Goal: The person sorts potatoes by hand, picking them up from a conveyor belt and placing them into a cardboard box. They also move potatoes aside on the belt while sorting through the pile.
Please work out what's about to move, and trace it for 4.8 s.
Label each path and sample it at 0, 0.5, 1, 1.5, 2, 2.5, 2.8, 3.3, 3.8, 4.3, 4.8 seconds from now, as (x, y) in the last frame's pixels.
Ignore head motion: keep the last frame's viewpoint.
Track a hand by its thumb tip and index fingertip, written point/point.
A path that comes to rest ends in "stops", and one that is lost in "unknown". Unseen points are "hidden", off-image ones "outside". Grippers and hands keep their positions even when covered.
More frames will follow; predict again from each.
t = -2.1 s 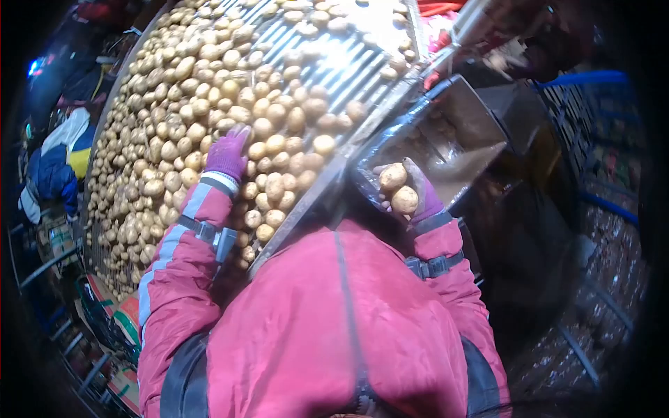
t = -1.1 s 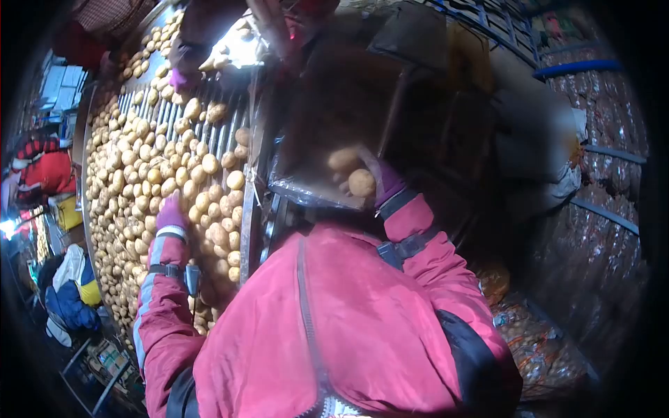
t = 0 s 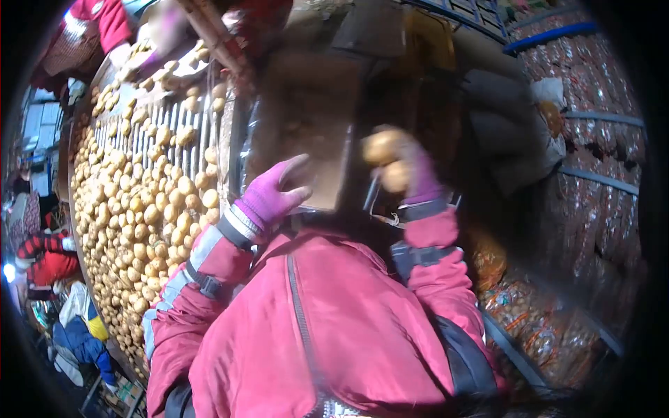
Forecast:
potato: hidden hidden hidden hidden (192, 300) (188, 324) (220, 296) (425, 152) hidden hidden hidden
potato: hidden hidden hidden hidden (135, 306) (174, 317) (198, 290) (421, 127) hidden hidden hidden
potato: hidden hidden hidden hidden hidden hidden hidden hidden hidden (193, 336) (179, 338)
left hand: (307, 192)/(304, 158) (250, 244)/(247, 222) (196, 336)/(192, 327) (172, 340)/(166, 334) (146, 306)/(131, 302) (173, 324)/(164, 308) (194, 303)/(188, 285) (212, 263)/(207, 246) (164, 317)/(158, 307) (198, 336)/(188, 329) (169, 343)/(171, 327)
right hand: (397, 142)/(381, 133) (286, 130)/(276, 129) (178, 309)/(174, 304) (178, 321)/(173, 315) (186, 301)/(183, 298) (174, 322)/(176, 318) (203, 293)/(204, 290) (420, 134)/(426, 120) (200, 240)/(194, 232) (183, 254)/(178, 249) (163, 289)/(158, 287)

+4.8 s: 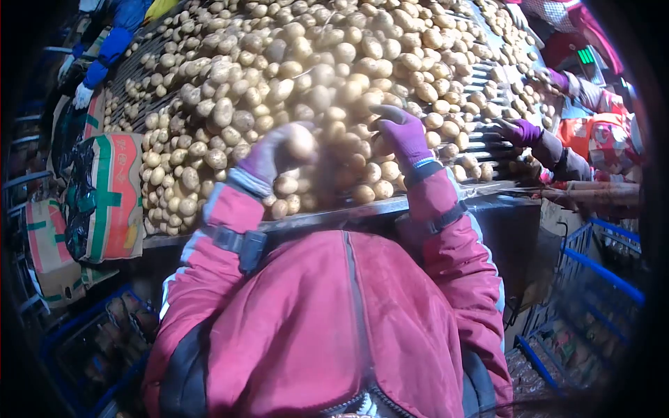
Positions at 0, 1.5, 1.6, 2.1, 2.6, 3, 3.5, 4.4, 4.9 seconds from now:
potato: (300, 144) (460, 243) (482, 267) hidden hidden hidden hidden hidden hidden
potato: hidden (443, 274) (461, 291) hidden hidden hidden hidden hidden hidden
potato: hidden (417, 209) (450, 230) hidden hidden hidden hidden hidden hidden
potato: hidden hidden hidden hidden hidden hidden (242, 155) (308, 183) (378, 218)
potato: hidden hidden hidden hidden hidden hidden hidden (240, 108) (379, 187)
left hand: (289, 127)/(310, 126) (427, 216)/(443, 194) (462, 229)/(472, 217) (514, 287)/(507, 288) (391, 151)/(396, 157) (232, 170)/(242, 167) (251, 164)/(240, 141) (248, 119)/(237, 98) (359, 193)/(369, 164)
right hand: (381, 124)/(373, 110) (462, 250)/(458, 234) (482, 273)/(483, 260) (503, 346)/(503, 344) (483, 242)/(483, 230) (330, 196)/(323, 187) (324, 166)/(322, 159) (305, 180)/(293, 173) (379, 207)/(369, 199)

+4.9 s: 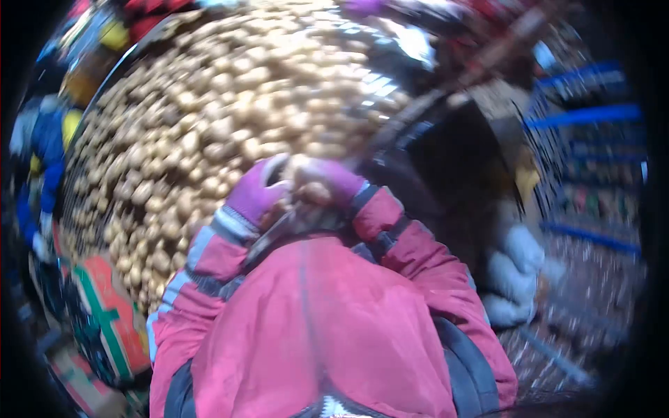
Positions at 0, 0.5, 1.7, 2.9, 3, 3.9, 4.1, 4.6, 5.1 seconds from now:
potato: (313, 193) (500, 225) hidden hidden hidden hidden hidden hidden hidden
potato: (296, 167) (510, 212) hidden hidden hidden hidden hidden hidden hidden
potato: hidden hidden hidden (232, 209) (241, 212) (311, 210) (385, 203) (473, 225) hidden
potato: hidden hidden hidden hidden (164, 196) (282, 177) (371, 167) hidden hidden
left hand: (286, 183)/(282, 155) (378, 179)/(378, 167) (190, 215)/(170, 205) (197, 201)/(188, 186) (177, 199)/(168, 185) (280, 197)/(286, 172) (330, 181)/(330, 161) (397, 181)/(395, 170) (365, 176)/(365, 173)
right hand: (305, 183)/(297, 183) (516, 204)/(512, 203) (238, 205)/(234, 206) (219, 192)/(214, 193) (224, 199)/(221, 200) (292, 179)/(277, 186) (374, 188)/(359, 175) (490, 202)/(487, 194) (497, 176)/(492, 169)

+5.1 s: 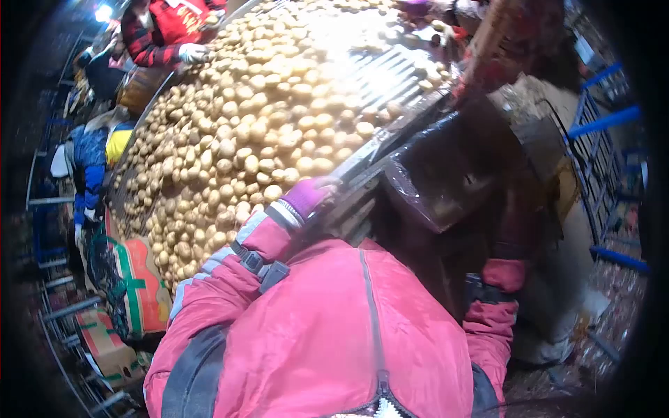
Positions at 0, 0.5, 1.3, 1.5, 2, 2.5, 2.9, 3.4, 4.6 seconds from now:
potato: hidden hidden hidden hidden (302, 117) (314, 125) (305, 135) (390, 172) (490, 202)
potato: hidden hidden hidden hidden hidden (239, 111) (284, 125) (384, 147) (498, 180)
left hand: (330, 189)/(337, 186) (231, 171)/(216, 157) (252, 154)/(251, 142) (221, 153)/(219, 144) (249, 131)/(245, 125) (244, 115)/(236, 103) (278, 124)/(280, 109) (307, 134)/(314, 131) (269, 125)/(270, 114)
right hand: (504, 189)/(501, 180) (269, 186)/(263, 179) (278, 103)/(282, 94) (260, 117)/(263, 103) (296, 120)/(289, 110) (304, 107)/(295, 114) (294, 114)/(288, 124) (391, 143)/(383, 146) (514, 180)/(498, 177)

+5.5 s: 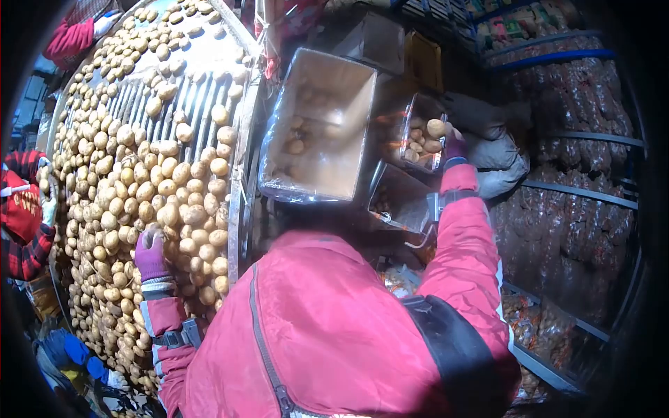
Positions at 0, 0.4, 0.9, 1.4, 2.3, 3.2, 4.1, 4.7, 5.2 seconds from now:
potato: hidden hidden hidden hidden hidden hidden hidden (151, 195) (162, 225)
potato: hidden hidden hidden hidden hidden hidden hidden (73, 226) (97, 225)
left hand: (156, 233)/(157, 227) (196, 226)/(198, 212) (141, 270)/(127, 258) (153, 282)/(134, 276) (148, 282)/(130, 278) (143, 284)/(127, 280) (146, 283)/(129, 278) (78, 225)/(72, 228) (91, 230)/(94, 214)
right hand: (441, 122)/(439, 122) (203, 200)/(195, 184) (141, 237)/(133, 227) (123, 183)/(114, 175) (97, 225)/(92, 222) (96, 155)/(91, 154) (109, 162)/(110, 158) (135, 183)/(140, 189) (140, 213)/(144, 219)

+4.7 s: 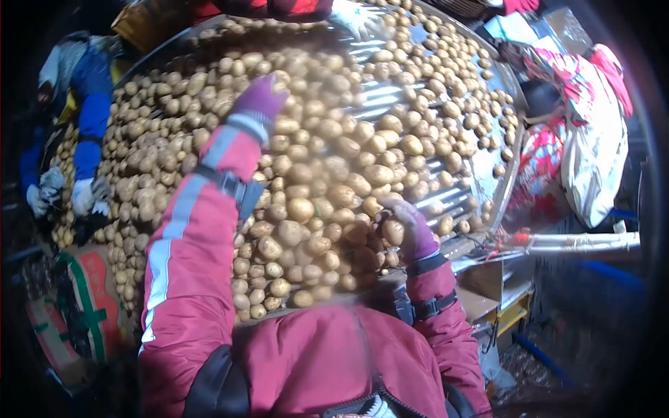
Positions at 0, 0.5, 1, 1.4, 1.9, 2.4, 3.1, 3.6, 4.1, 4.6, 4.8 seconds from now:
potato: (392, 231) (380, 269) (422, 328) (457, 346) (455, 352) (462, 339) hidden hidden hidden hidden hidden
potato: (279, 82) (339, 169) (422, 305) (469, 333) (469, 340) (475, 326) hidden hidden hidden hidden hidden
potato: hidden hidden hidden hidden hidden hidden hidden (427, 205) (404, 278) (441, 321) (450, 336)
potato: hidden hidden hidden hidden hidden hidden hidden hidden (386, 250) (438, 298) (453, 316)
potato: hidden hidden hidden hidden hidden hidden hidden hidden hidden (374, 171) (414, 206)
left hand: (285, 92)/(275, 78) (334, 167)/(346, 154) (414, 319)/(422, 288) (417, 310)/(426, 295) (405, 287)/(409, 273) (377, 280)/(381, 269) (406, 267)/(409, 243) (396, 187)/(392, 168) (378, 244)/(379, 230) (376, 183)/(377, 158) (423, 213)/(415, 194)
right hand: (399, 209)/(384, 203) (385, 243)/(366, 232) (439, 302)/(419, 301) (476, 338)/(468, 328) (475, 347)/(469, 337) (482, 332)/(477, 324) (453, 247)/(453, 231) (436, 206)/(426, 203) (408, 252)/(392, 248) (455, 300)/(433, 289) (458, 326)/(447, 310)

